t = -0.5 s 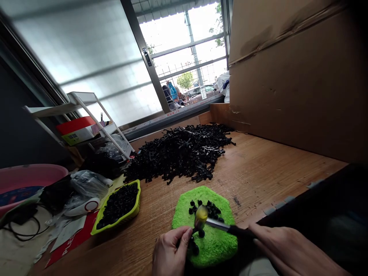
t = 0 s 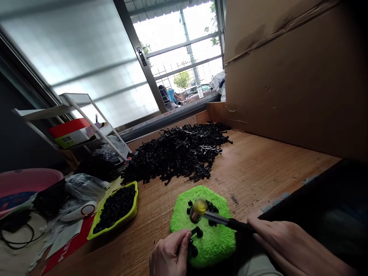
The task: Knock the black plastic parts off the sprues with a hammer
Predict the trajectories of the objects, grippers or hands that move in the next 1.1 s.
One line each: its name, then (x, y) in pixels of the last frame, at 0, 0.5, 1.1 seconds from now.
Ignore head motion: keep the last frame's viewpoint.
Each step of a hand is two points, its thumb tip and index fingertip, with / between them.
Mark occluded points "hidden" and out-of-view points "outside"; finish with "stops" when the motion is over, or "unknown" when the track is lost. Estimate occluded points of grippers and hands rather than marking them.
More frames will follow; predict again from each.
small hammer with yellow head and black grip: (227, 222) (233, 210) (235, 218)
right hand: (251, 238)/(256, 244) (262, 228)/(258, 238) (267, 236)/(265, 246)

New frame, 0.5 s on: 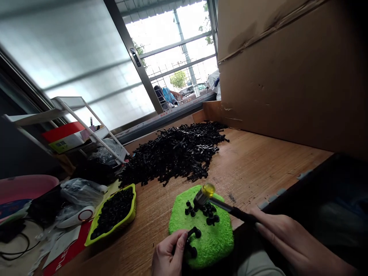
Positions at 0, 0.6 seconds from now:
small hammer with yellow head and black grip: (230, 209) (232, 217)
right hand: (258, 227)/(254, 236) (263, 234)/(262, 244)

